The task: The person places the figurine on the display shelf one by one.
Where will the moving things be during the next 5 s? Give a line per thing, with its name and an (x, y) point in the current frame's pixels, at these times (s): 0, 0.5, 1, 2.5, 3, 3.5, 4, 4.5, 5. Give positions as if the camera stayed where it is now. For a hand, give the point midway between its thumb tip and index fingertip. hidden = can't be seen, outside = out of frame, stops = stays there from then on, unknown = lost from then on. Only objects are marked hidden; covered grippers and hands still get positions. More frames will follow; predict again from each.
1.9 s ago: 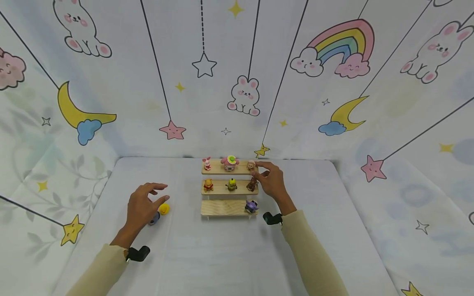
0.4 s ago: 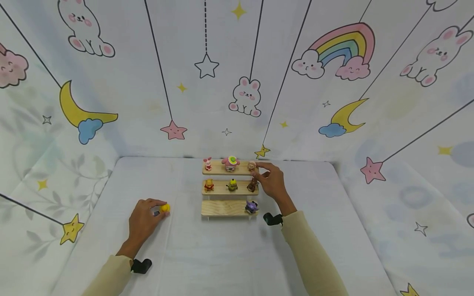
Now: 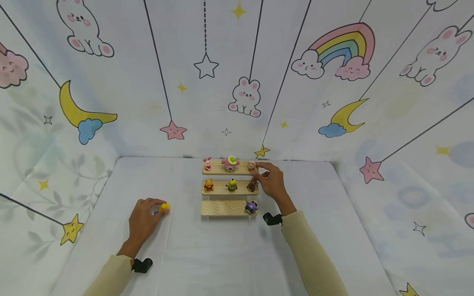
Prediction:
yellow figurine: (164, 207) (166, 202) (172, 200) (202, 202) (213, 203) (224, 205) (231, 206) stops
left hand: (166, 207) (166, 202) (173, 201) (205, 201) (216, 203) (227, 205) (235, 207) stops

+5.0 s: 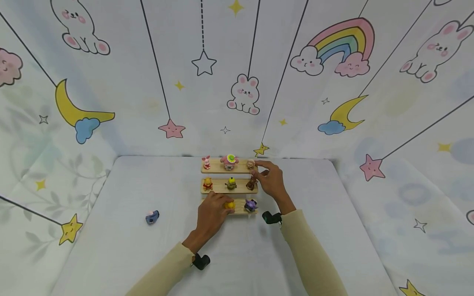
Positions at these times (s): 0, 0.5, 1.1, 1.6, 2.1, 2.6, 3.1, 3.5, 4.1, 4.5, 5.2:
blue figurine: (152, 218) (152, 218) (152, 218) (152, 218) (152, 218) (152, 218) (153, 217) (151, 217) (148, 217) (152, 220) (158, 203)
left hand: (236, 206) (235, 206) (230, 206) (214, 206) (193, 208) (173, 211) (160, 217) (157, 218) (154, 218) (153, 222) (160, 204)

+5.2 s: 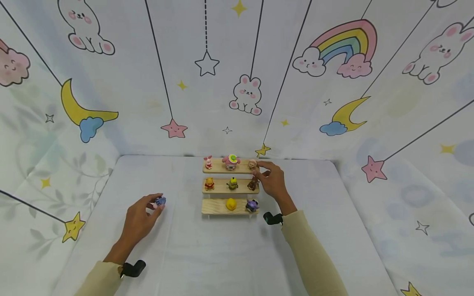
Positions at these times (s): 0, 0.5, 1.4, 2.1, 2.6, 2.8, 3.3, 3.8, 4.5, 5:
blue figurine: (160, 201) (164, 199) (164, 200) (166, 198) (177, 199) (184, 200) (200, 201) (207, 201) stops
left hand: (162, 203) (168, 199) (172, 202) (170, 198) (181, 200) (187, 201) (205, 203) (212, 202) (215, 204) (210, 203)

